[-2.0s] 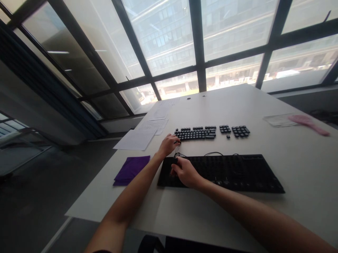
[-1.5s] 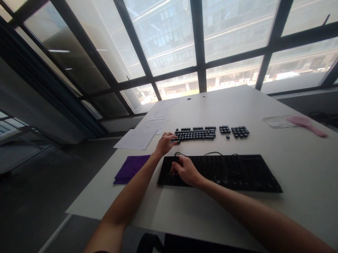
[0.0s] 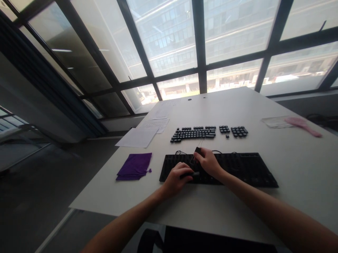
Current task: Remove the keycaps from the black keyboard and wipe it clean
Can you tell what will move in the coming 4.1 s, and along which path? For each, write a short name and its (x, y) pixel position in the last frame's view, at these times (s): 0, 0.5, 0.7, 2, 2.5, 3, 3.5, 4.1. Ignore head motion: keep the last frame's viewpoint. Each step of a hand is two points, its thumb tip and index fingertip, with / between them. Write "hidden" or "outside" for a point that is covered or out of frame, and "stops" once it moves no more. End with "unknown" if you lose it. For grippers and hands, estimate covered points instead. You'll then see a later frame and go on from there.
wire keycap puller with black handle: (198, 151) (198, 150) (198, 150) (199, 151) (199, 150) (199, 150) (199, 150) (193, 142)
long black spacebar keycap: (192, 174) (177, 158) (172, 158) (194, 140) (194, 140) (194, 139) (191, 145) (187, 146)
left hand: (193, 177)/(195, 174) (175, 160)/(178, 158) (170, 156)/(173, 154) (188, 142)/(189, 141) (189, 141)/(190, 140) (187, 139)/(188, 138) (178, 139)/(180, 138) (178, 141)/(180, 140)
right hand: (194, 152)/(195, 158) (194, 152)/(196, 157) (195, 152)/(195, 157) (195, 153)/(196, 157) (195, 153)/(196, 157) (195, 153)/(196, 157) (195, 152)/(195, 155) (194, 145)/(193, 146)

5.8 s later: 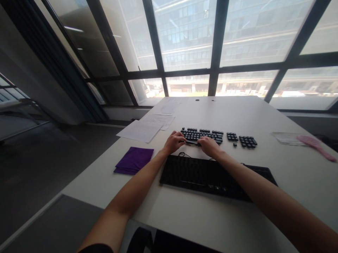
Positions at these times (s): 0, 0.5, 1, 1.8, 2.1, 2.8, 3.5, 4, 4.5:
wire keycap puller with black handle: (199, 144) (200, 143) (203, 143) (213, 189) (221, 173) (241, 162) stops
small black keycap: hidden hidden hidden hidden hidden (218, 187) (213, 148) (210, 143) (210, 143)
left hand: (185, 143)/(186, 141) (180, 135)/(179, 136) (179, 134)/(181, 133) (180, 186)/(183, 179) (188, 187)/(190, 183) (217, 194)/(216, 187) (211, 152)/(212, 149) (207, 145)/(208, 144) (197, 142)/(197, 138)
right hand: (203, 144)/(199, 147) (202, 144)/(199, 146) (199, 143)/(199, 144) (208, 190)/(206, 194) (213, 171)/(210, 176) (235, 155)/(227, 164) stops

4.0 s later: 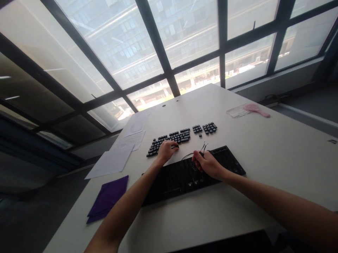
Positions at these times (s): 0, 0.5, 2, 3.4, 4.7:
small black keycap: hidden hidden (192, 185) (180, 145) (182, 146)
left hand: (178, 148)/(178, 147) (168, 150)/(167, 146) (194, 192)/(195, 185) (182, 147)/(182, 144) (192, 173)/(192, 170)
right hand: (193, 151)/(194, 162) (193, 151)/(193, 162) (192, 156)/(195, 157) (193, 155)/(194, 157) (195, 152)/(197, 156)

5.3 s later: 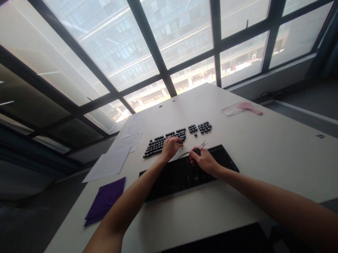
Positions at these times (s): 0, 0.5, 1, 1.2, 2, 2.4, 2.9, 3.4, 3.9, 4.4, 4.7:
wire keycap puller with black handle: (197, 151) (198, 150) (200, 150) (200, 149) (200, 150) (199, 150) (199, 151) (200, 148) (203, 168) (203, 167) (204, 159)
small black keycap: hidden hidden hidden (198, 179) (181, 142) stops
left hand: (183, 144)/(182, 142) (181, 143)/(178, 142) (200, 187)/(200, 178) (200, 184)/(200, 178) (182, 145)/(181, 142) (186, 143)/(186, 141) (185, 144)/(184, 141) (190, 159)/(194, 155) (194, 167)/(199, 163) (209, 180)/(204, 175) (206, 177)/(205, 172)
right hand: (189, 151)/(191, 155) (189, 151)/(191, 155) (190, 150)/(192, 153) (190, 150)/(192, 153) (190, 150)/(192, 153) (190, 150)/(192, 154) (190, 151)/(192, 154) (193, 153)/(197, 157) (198, 173)/(201, 175) (201, 172)/(203, 175) (199, 166)/(203, 167)

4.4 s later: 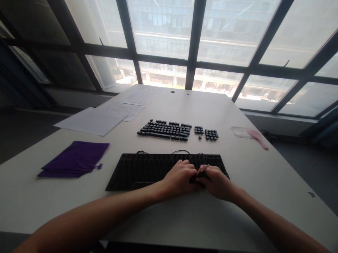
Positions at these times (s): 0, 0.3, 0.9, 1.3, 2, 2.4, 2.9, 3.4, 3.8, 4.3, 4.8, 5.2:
wire keycap puller with black handle: (202, 174) (206, 167) (210, 161) (220, 155) (217, 159) (209, 173) (207, 177) (208, 171) (212, 165) stops
black arrow keycap: (194, 180) (199, 177) (201, 168) (200, 146) (196, 139) stops
black arrow keycap: hidden hidden hidden hidden hidden hidden hidden (204, 181) (205, 173) (205, 169) stops
left hand: (199, 188)/(196, 181) (199, 185)/(200, 179) (199, 174)/(204, 173) (201, 148)/(202, 147) (198, 141)/(199, 135) (199, 173)/(202, 175) (197, 173)/(203, 174) (204, 188)/(201, 180) (204, 181)/(204, 176) (200, 173)/(207, 168) (202, 174)/(210, 173) (203, 174)/(209, 174)
right hand: (197, 178)/(199, 181) (199, 170)/(202, 174) (202, 164)/(200, 167) (212, 154)/(209, 161) (210, 162)/(210, 165) (203, 177)/(203, 178) (202, 182)/(203, 185) (203, 175)/(203, 179) (205, 169)/(204, 172) (206, 166)/(202, 169) (207, 165)/(203, 166) (206, 165)/(204, 169)

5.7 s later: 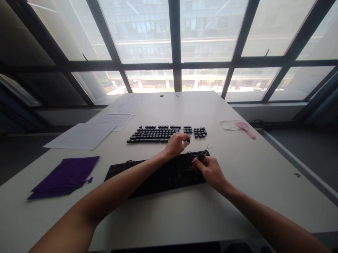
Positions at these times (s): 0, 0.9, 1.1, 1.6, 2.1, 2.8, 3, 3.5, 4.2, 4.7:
wire keycap puller with black handle: (201, 157) (198, 164) (197, 170) (198, 169) (200, 164) (201, 160) (201, 159) (201, 158) (202, 158) (205, 155)
black arrow keycap: hidden hidden hidden (194, 179) (195, 175) (193, 167) (196, 171) (191, 140) (192, 137) (193, 138)
left hand: (189, 143)/(190, 140) (190, 164)/(193, 164) (191, 170)/(193, 171) (196, 185)/(193, 179) (196, 180)/(196, 175) (193, 172)/(197, 171) (195, 177)/(199, 174) (192, 144)/(192, 142) (193, 139)/(193, 138) (180, 134)/(181, 133)
right hand: (193, 159)/(193, 166) (193, 170)/(195, 172) (192, 176)/(194, 179) (194, 174)/(195, 178) (194, 169)/(194, 172) (195, 163)/(195, 167) (195, 163)/(195, 168) (194, 160)/(195, 168) (195, 160)/(195, 167) (198, 156)/(197, 164)

